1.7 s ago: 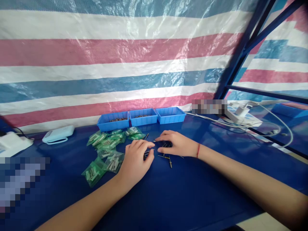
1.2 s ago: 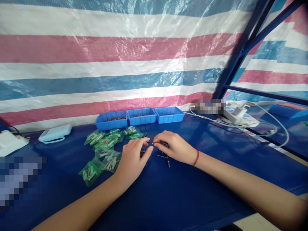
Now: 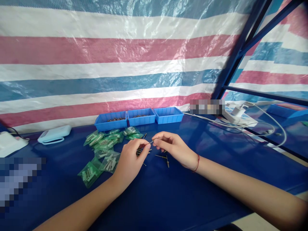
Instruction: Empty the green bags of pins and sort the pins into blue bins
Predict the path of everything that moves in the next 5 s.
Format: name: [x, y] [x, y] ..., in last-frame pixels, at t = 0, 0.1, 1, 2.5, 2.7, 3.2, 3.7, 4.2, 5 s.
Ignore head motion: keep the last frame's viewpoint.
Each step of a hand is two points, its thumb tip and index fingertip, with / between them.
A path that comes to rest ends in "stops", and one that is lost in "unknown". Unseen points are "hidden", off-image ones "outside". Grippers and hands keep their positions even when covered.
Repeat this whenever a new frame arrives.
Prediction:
thin metal pin: hidden hidden hidden [151, 144] [152, 143] [152, 143] [152, 128] hidden hidden
left hand: [148, 145]/[149, 146] [148, 146]/[149, 147] [145, 149]/[149, 143] [148, 150]/[152, 144] [150, 150]/[152, 146] [148, 146]/[149, 148] [147, 147]/[147, 140] [145, 148]/[148, 141] [147, 145]/[147, 139]
right hand: [153, 141]/[152, 141] [153, 142]/[152, 143] [161, 138]/[157, 138] [156, 143]/[154, 144] [157, 142]/[151, 140] [155, 140]/[154, 144] [155, 126]/[154, 125] [148, 132]/[146, 131] [152, 143]/[149, 142]

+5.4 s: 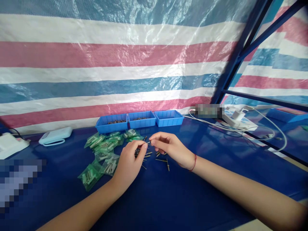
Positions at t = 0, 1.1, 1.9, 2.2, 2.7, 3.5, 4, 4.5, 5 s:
thin metal pin: [148, 142] [144, 109] hidden hidden hidden hidden hidden hidden hidden
thin metal pin: hidden hidden [148, 155] [149, 145] [150, 146] hidden hidden hidden hidden
left hand: [146, 145]/[148, 147] [144, 150]/[146, 142] [142, 144]/[142, 136] [147, 149]/[147, 143] [147, 147]/[149, 149] [125, 136]/[133, 133] [133, 143]/[139, 142] [143, 147]/[142, 143] [140, 143]/[141, 145]
right hand: [150, 141]/[150, 141] [146, 111]/[143, 110] [154, 154]/[151, 156] [154, 146]/[153, 147] [152, 147]/[152, 147] [145, 137]/[142, 136] [147, 146]/[142, 145] [145, 138]/[146, 134] [144, 138]/[147, 140]

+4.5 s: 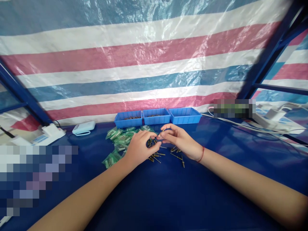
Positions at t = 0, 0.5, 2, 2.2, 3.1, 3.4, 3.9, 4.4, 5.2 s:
thin metal pin: hidden hidden hidden hidden hidden hidden hidden [171, 140] [164, 137]
left hand: [158, 142]/[158, 139] [156, 138]/[156, 140] [159, 139]/[158, 139] [158, 139]/[158, 140] [150, 135]/[152, 129] [152, 135]/[154, 131] [157, 142]/[163, 142] [168, 147]/[168, 147] [163, 144]/[164, 142]
right hand: [161, 133]/[162, 130] [161, 133]/[162, 135] [163, 134]/[163, 137] [163, 134]/[163, 136] [163, 111]/[160, 109] [174, 147]/[169, 145] [174, 149]/[170, 151] [175, 136]/[173, 137] [167, 133]/[164, 132]

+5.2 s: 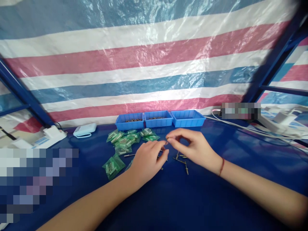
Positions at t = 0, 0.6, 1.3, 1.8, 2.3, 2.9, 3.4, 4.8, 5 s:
thin metal pin: hidden hidden [165, 145] [170, 142] [170, 139] hidden hidden hidden hidden
left hand: [165, 150]/[166, 147] [155, 151]/[158, 149] [162, 138]/[163, 141] [164, 139]/[164, 141] [164, 139]/[165, 142] [152, 144]/[154, 146] [164, 147]/[163, 142] [164, 135]/[167, 134] [164, 152]/[167, 148]
right hand: [169, 138]/[167, 137] [165, 139]/[162, 137] [170, 155]/[169, 151] [176, 149]/[174, 148] [178, 140]/[175, 142] [162, 148]/[159, 148] [171, 134]/[170, 134] [186, 154]/[182, 157] [179, 150]/[177, 153]

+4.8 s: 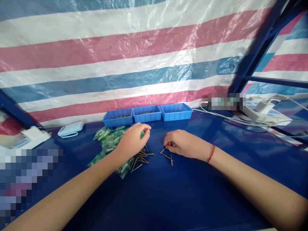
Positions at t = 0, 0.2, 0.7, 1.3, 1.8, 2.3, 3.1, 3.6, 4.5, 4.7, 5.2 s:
thin metal pin: hidden hidden [147, 139] [152, 106] hidden hidden hidden hidden hidden hidden hidden
thin metal pin: hidden hidden hidden hidden hidden [147, 149] [146, 140] hidden hidden hidden hidden
thin metal pin: hidden hidden hidden hidden hidden hidden [147, 182] [146, 185] [146, 173] [146, 164] hidden
left hand: [148, 130]/[151, 128] [147, 146]/[150, 142] [144, 146]/[144, 147] [136, 142]/[139, 141] [138, 151]/[140, 152] [145, 149]/[146, 151] [142, 147]/[144, 143] [149, 196]/[147, 187] [146, 171]/[144, 171] [145, 163]/[142, 165] [136, 150]/[137, 150]
right hand: [169, 146]/[166, 150] [161, 143]/[159, 146] [152, 134]/[152, 135] [153, 108]/[151, 107] [152, 140]/[149, 136] [150, 150]/[147, 151] [153, 140]/[151, 138] [155, 115]/[153, 109] [155, 117]/[154, 112] [163, 116]/[161, 110] [167, 159]/[167, 141]

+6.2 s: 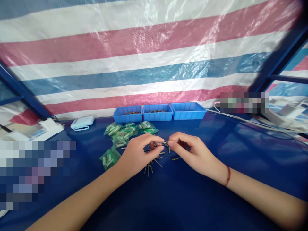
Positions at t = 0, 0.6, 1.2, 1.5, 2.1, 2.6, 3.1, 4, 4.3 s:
thin metal pin: [194, 169] [194, 169] [182, 164] hidden hidden hidden hidden hidden hidden
thin metal pin: [164, 142] [162, 129] hidden hidden hidden hidden hidden hidden hidden
thin metal pin: hidden hidden hidden hidden [162, 146] [163, 144] [160, 138] [161, 115] hidden
left hand: [161, 147]/[164, 143] [156, 143]/[159, 137] [150, 153]/[150, 155] [153, 155]/[150, 156] [156, 147]/[155, 149] [156, 145]/[158, 147] [158, 144]/[158, 138] [155, 138]/[156, 130] [149, 142]/[153, 143]
right hand: [169, 142]/[171, 149] [169, 130]/[167, 132] [181, 166]/[193, 168] [170, 156]/[176, 162] [169, 149]/[168, 150] [170, 147]/[169, 148] [168, 139]/[167, 141] [167, 118]/[164, 119] [165, 115]/[163, 113]

